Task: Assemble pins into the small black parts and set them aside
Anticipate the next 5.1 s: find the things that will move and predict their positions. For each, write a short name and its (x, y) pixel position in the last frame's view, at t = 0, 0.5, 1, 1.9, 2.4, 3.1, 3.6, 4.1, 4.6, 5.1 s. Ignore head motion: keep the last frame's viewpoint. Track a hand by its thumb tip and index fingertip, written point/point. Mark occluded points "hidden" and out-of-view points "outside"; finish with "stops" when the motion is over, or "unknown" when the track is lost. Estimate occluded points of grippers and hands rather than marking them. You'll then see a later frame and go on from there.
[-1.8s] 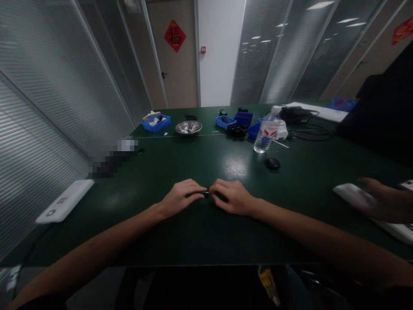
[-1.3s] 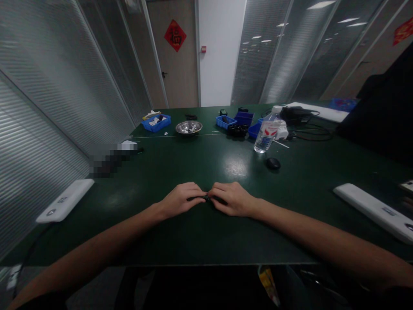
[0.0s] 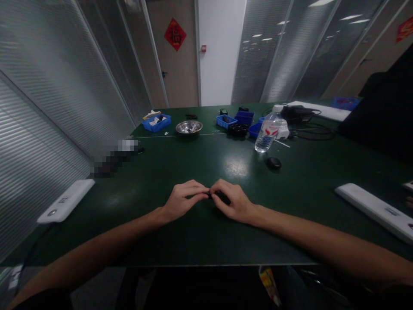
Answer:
thin metal pin tool: hidden hidden (208, 191) (215, 182) stops
small black plastic part: (208, 195) (206, 194) (205, 193) (206, 197) (206, 197) (196, 189) (128, 166) hidden hidden hidden
left hand: (206, 197)/(211, 192) (207, 200)/(211, 190) (202, 190)/(209, 187) (197, 191)/(199, 174) (201, 198)/(208, 188) (195, 193)/(201, 188) (129, 170)/(131, 165) (118, 169)/(118, 166) stops
right hand: (215, 198)/(211, 196) (215, 196)/(211, 194) (214, 196)/(211, 193) (220, 184)/(219, 183) stops

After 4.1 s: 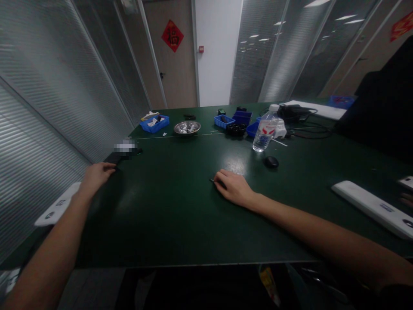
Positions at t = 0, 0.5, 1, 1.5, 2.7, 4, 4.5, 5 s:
small black plastic part: hidden hidden hidden hidden (139, 168) (203, 193) stops
left hand: (116, 170)/(116, 167) (115, 170)/(116, 168) (115, 170)/(117, 167) (116, 169)/(117, 167) (138, 169)/(141, 168) (199, 199)/(201, 175) (199, 200)/(202, 177) (202, 196)/(207, 191)

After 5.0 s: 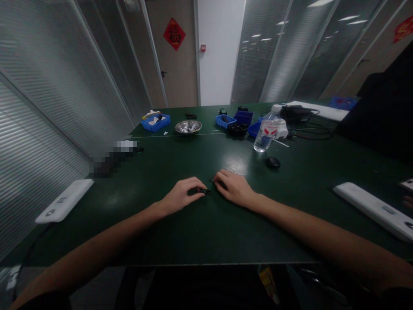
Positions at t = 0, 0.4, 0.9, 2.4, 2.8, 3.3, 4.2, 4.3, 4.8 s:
left hand: (204, 196)/(209, 191) (203, 197)/(209, 189) (203, 195)/(210, 189) (203, 195)/(206, 189) (203, 195)/(208, 190) (202, 187)/(207, 188) (205, 197)/(208, 179) stops

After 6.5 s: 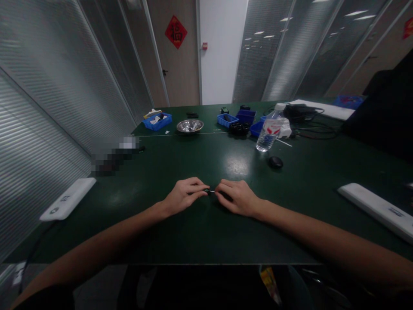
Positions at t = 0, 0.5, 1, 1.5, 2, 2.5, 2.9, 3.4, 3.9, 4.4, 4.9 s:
thin metal pin tool: (212, 191) (211, 195) (211, 192) (211, 190) (211, 189) (215, 182) stops
small black plastic part: (208, 191) (208, 195) (209, 194) (208, 195) (207, 199) (207, 199) (207, 199) (209, 198) (197, 187) (139, 166) hidden
left hand: (206, 194)/(212, 189) (206, 199)/(212, 195) (208, 197)/(214, 193) (209, 200)/(214, 194) (206, 189)/(211, 187) (205, 191)/(209, 187) (196, 185)/(204, 181) (208, 196)/(211, 188) (198, 190)/(202, 188) (140, 167)/(141, 165) (123, 167)/(121, 163)
right hand: (219, 195)/(217, 195) (216, 200)/(216, 198) (216, 197)/(215, 196) (215, 195)/(214, 194) (215, 193)/(215, 191) (219, 185)/(219, 182) stops

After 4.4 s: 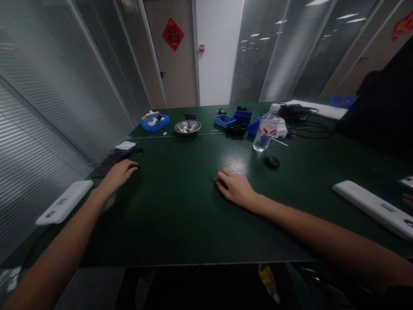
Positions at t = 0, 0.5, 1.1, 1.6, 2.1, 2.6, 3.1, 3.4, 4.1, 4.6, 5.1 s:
left hand: (137, 169)/(139, 166) (121, 168)/(118, 165) (121, 168)/(118, 164) (120, 168)/(118, 165) (120, 168)/(119, 166) (120, 168)/(117, 168) (119, 168)/(116, 168) (120, 168)/(117, 168) (204, 196)/(209, 193) (204, 196)/(207, 188) (205, 199)/(210, 193)

